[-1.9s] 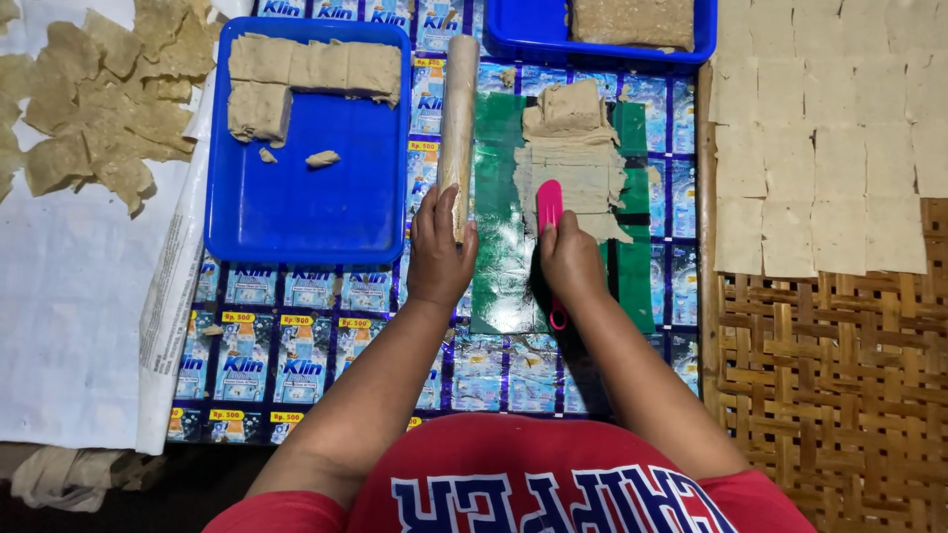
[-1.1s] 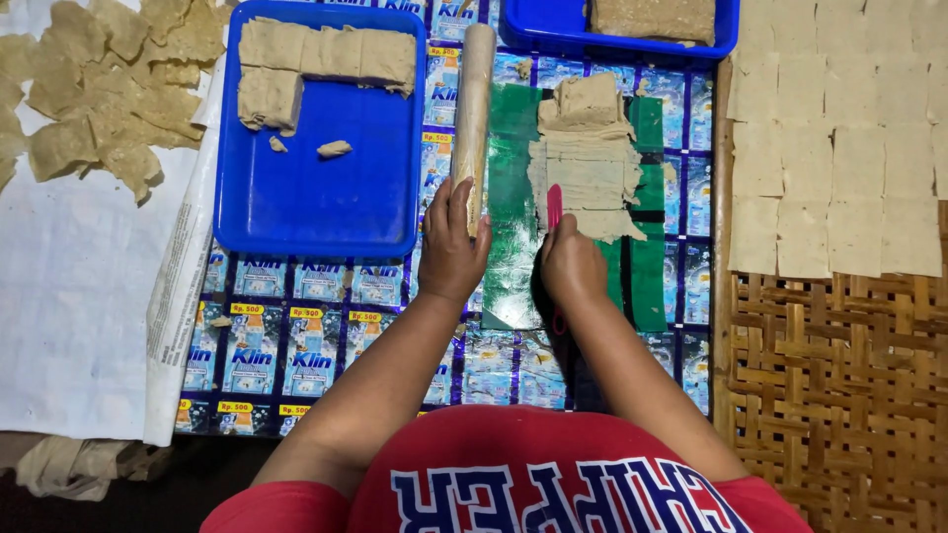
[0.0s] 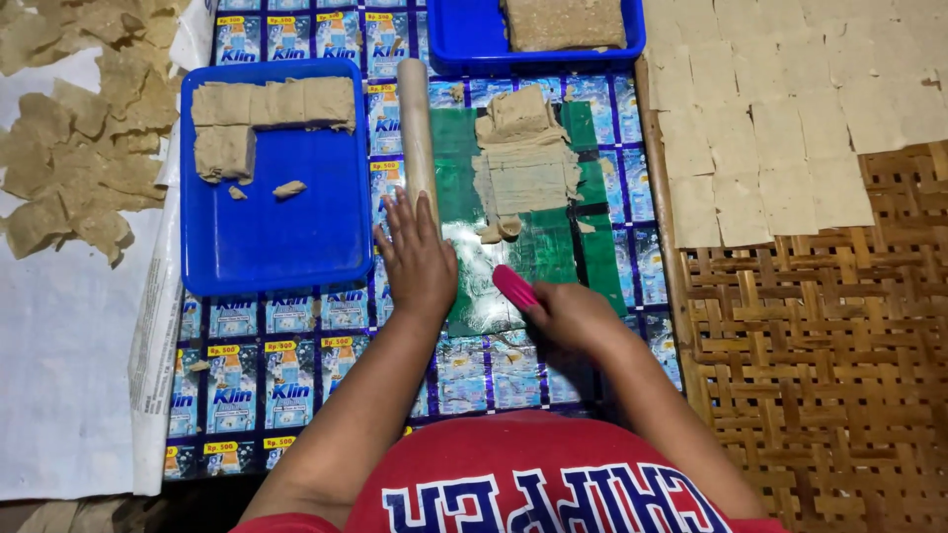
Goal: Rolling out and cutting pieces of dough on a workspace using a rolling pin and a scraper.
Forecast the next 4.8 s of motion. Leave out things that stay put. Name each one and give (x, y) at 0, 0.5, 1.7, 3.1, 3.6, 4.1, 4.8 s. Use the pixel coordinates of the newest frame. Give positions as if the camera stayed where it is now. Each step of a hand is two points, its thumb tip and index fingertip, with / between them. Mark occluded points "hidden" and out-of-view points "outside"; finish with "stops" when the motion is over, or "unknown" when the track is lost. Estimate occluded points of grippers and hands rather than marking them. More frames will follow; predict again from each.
pink plastic scraper: (533, 305) (579, 210) (605, 246) (619, 221) stops
thin square of dough: (529, 187) (529, 187) (529, 187) (570, 220) (746, 251) (916, 169) (917, 196)
left hand: (447, 242)/(417, 195) (518, 264)/(527, 230) (518, 250)/(508, 215) (536, 197)/(557, 196) (647, 268)/(613, 227) (628, 281)/(614, 237) (627, 280)/(616, 238)
right hand: (532, 301)/(537, 292) (574, 209)/(587, 214) (616, 253)/(597, 233) (633, 222)/(605, 219) (792, 244)/(775, 244) (938, 188)/(934, 182) (933, 215)/(932, 209)

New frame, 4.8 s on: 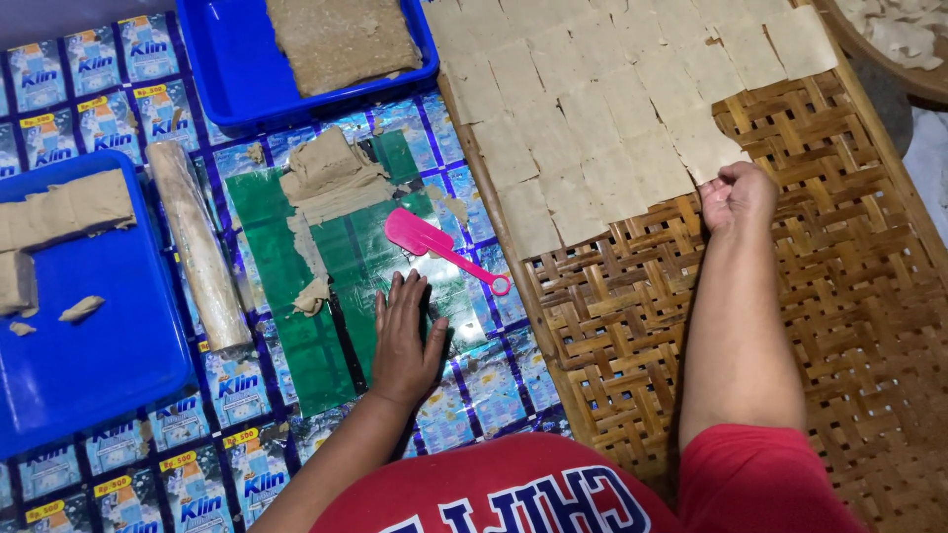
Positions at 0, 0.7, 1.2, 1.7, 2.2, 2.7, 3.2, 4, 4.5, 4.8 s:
pink plastic scraper: (441, 247) (441, 247) (418, 247) (324, 292) (366, 255) (338, 213) (334, 155) (214, 254) stops
ragged lump of tan dough: (332, 172) (332, 172) (332, 172) (332, 172) (332, 180) (330, 182) (325, 188) (330, 216) (321, 241) (278, 172)
thin square of dough: (713, 154) (693, 160) (693, 160) (693, 160) (693, 160) (693, 160) hidden hidden hidden hidden
left hand: (444, 320)/(423, 280) (433, 316)/(413, 275) (325, 334)/(259, 301) (328, 342)/(254, 315) (322, 342)/(253, 313) (320, 344)/(252, 314) (304, 251)/(256, 214) (307, 229)/(303, 205) (323, 259)/(320, 230) (279, 193)/(277, 172)
right hand: (725, 171)/(725, 164) (705, 199)/(714, 182) (432, 265)/(418, 242) (343, 293)/(324, 278) (388, 253)/(387, 244) (388, 228)/(386, 208) (387, 154)/(385, 142) (381, 246)/(380, 233) (349, 252)/(335, 221) (328, 176)/(295, 159)

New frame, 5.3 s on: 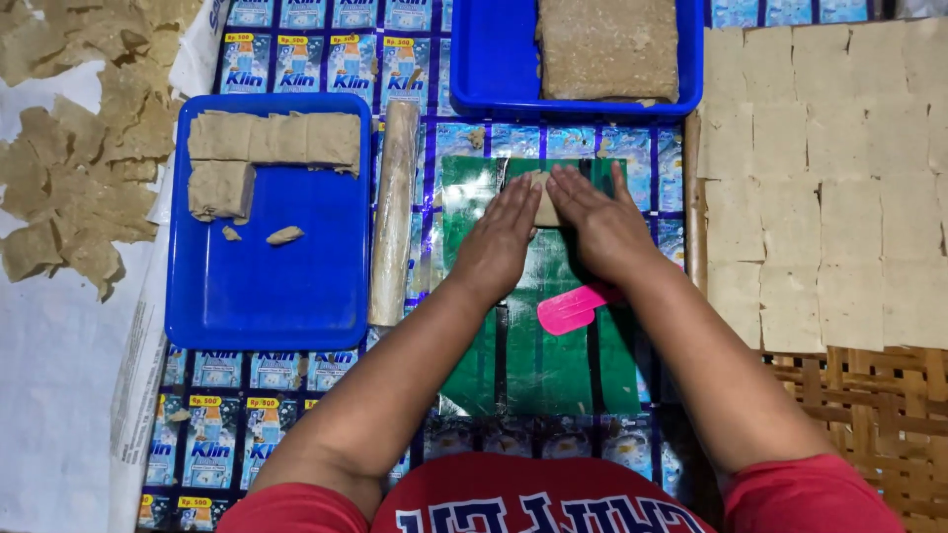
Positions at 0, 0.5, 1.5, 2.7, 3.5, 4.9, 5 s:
wooden rolling pin: (393, 213) (393, 213) (505, 242) (550, 205) (550, 219) (545, 211) (544, 213)
left hand: (532, 229)/(537, 183) (510, 220)/(519, 169) (457, 303)/(458, 239) (497, 177)/(489, 186) (494, 184)/(487, 191) (487, 173)/(475, 118) (494, 180)/(481, 132)
right hand: (580, 216)/(550, 176) (607, 218)/(575, 177) (636, 192)/(637, 165) (611, 165)/(618, 179) (607, 184)/(612, 196) (590, 170)/(607, 111) (588, 179)/(596, 133)

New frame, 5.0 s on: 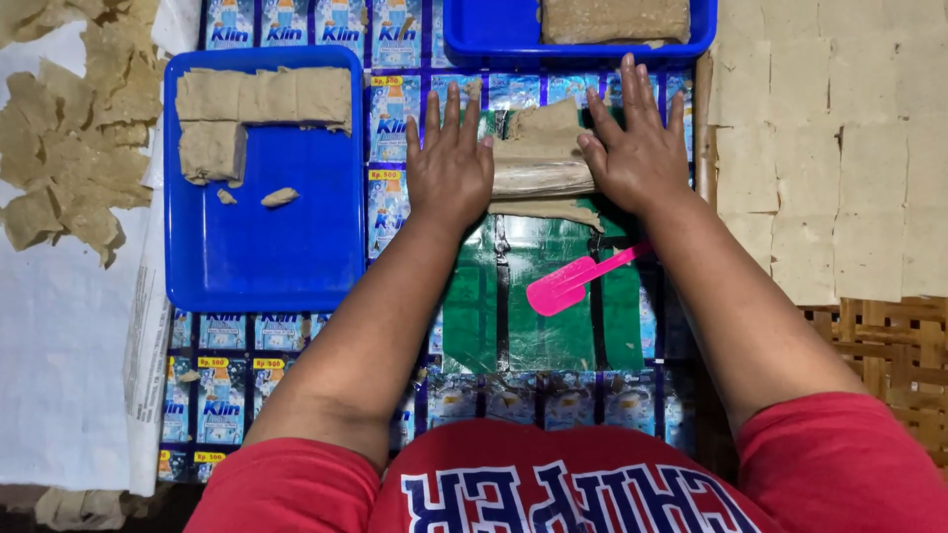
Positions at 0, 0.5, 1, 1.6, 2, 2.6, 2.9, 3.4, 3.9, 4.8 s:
wooden rolling pin: (539, 178) (514, 267) (506, 297) (526, 220) (537, 185) (534, 182) (532, 175) (531, 194) (531, 219) (525, 208)
left hand: (485, 144)/(471, 95) (466, 303)/(446, 260) (455, 325)/(436, 278) (489, 227)/(481, 171) (501, 130)/(492, 83) (492, 208)/(486, 156) (497, 145)/(470, 103) (487, 164)/(476, 124) (481, 228)/(472, 182) (482, 209)/(471, 163)
right hand: (583, 140)/(591, 91) (621, 240)/(618, 216) (595, 201)/(594, 193) (559, 239)/(601, 184) (591, 149)/(611, 108) (580, 209)/(580, 154) (572, 127)/(575, 89) (576, 160)/(595, 110) (570, 224)/(603, 169) (572, 202)/(586, 150)

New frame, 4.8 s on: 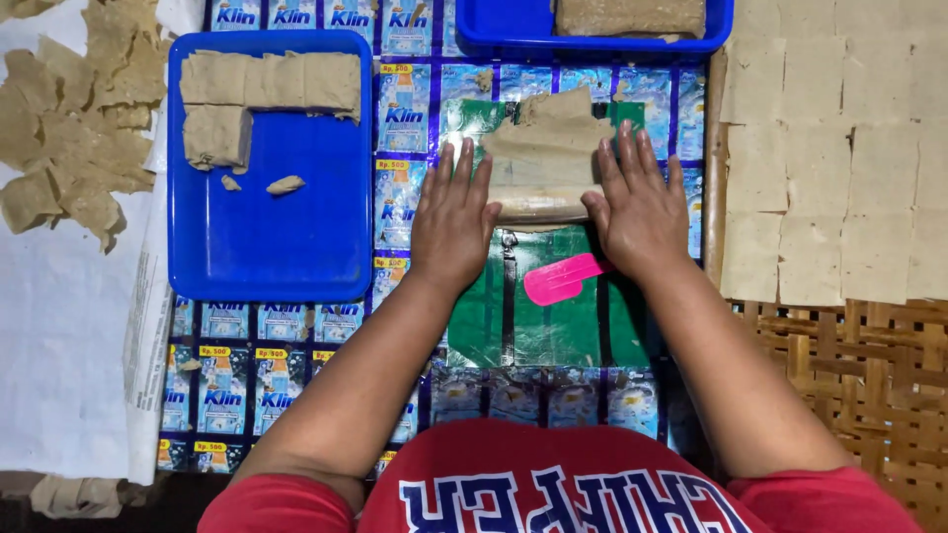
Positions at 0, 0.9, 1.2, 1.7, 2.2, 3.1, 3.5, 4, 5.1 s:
wooden rolling pin: (539, 203) (549, 274) (564, 256) (590, 249) (567, 182) (541, 232) (551, 204) (547, 149) (555, 232)
left hand: (495, 204)/(485, 156) (501, 254)/(526, 214) (565, 212)/(579, 166) (615, 187)/(619, 140) (508, 132)/(509, 79) (491, 243)/(484, 197) (485, 214)/(502, 175) (495, 99)/(483, 48) (508, 236)/(506, 187)
right hand: (588, 197)/(604, 143) (585, 331)/(600, 265) (565, 319)/(610, 265) (620, 304)/(650, 267) (626, 209)/(625, 157) (582, 238)/(609, 181) (613, 224)/(612, 178) (593, 98)/(608, 47) (613, 265)/(616, 206)

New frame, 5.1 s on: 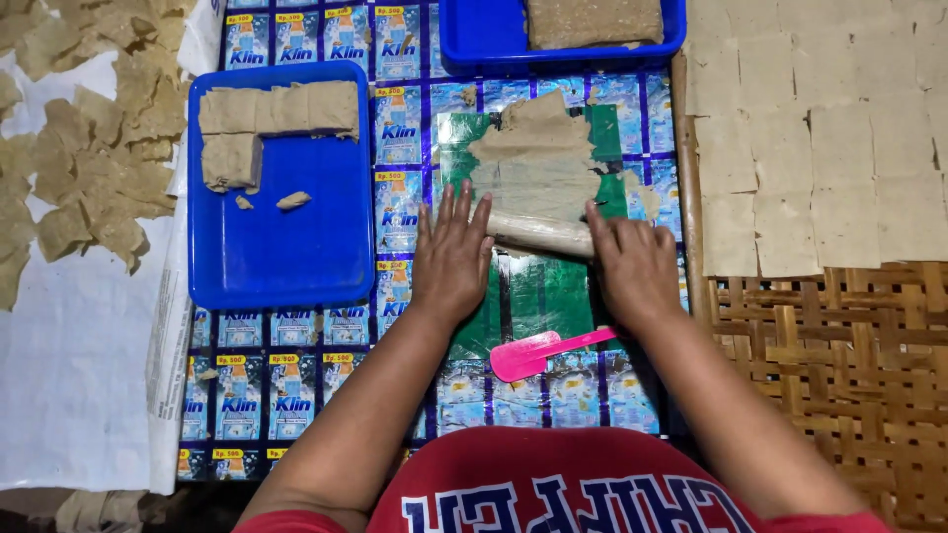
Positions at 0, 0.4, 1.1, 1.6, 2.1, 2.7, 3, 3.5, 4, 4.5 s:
wooden rolling pin: (536, 234) (550, 266) (595, 215) (527, 224) (516, 171) (517, 208) (515, 184) (513, 177) (513, 237) (458, 193)
left hand: (491, 240)/(487, 194) (546, 225)/(555, 178) (582, 165)/(580, 136) (480, 243)/(477, 202) (471, 123)/(458, 83) (478, 215)/(460, 171) (472, 165)/(456, 127) (466, 148)/(450, 103) (473, 265)/(460, 218) (446, 262)/(414, 244)
right hand: (596, 264)/(592, 205) (573, 325)/(604, 276) (655, 277)/(670, 230) (562, 256)/(576, 197) (553, 120)/(563, 72) (555, 206)/(579, 151) (550, 157)/(575, 109) (542, 134)/(554, 85) (555, 276)/(571, 222) (539, 367)/(534, 335)

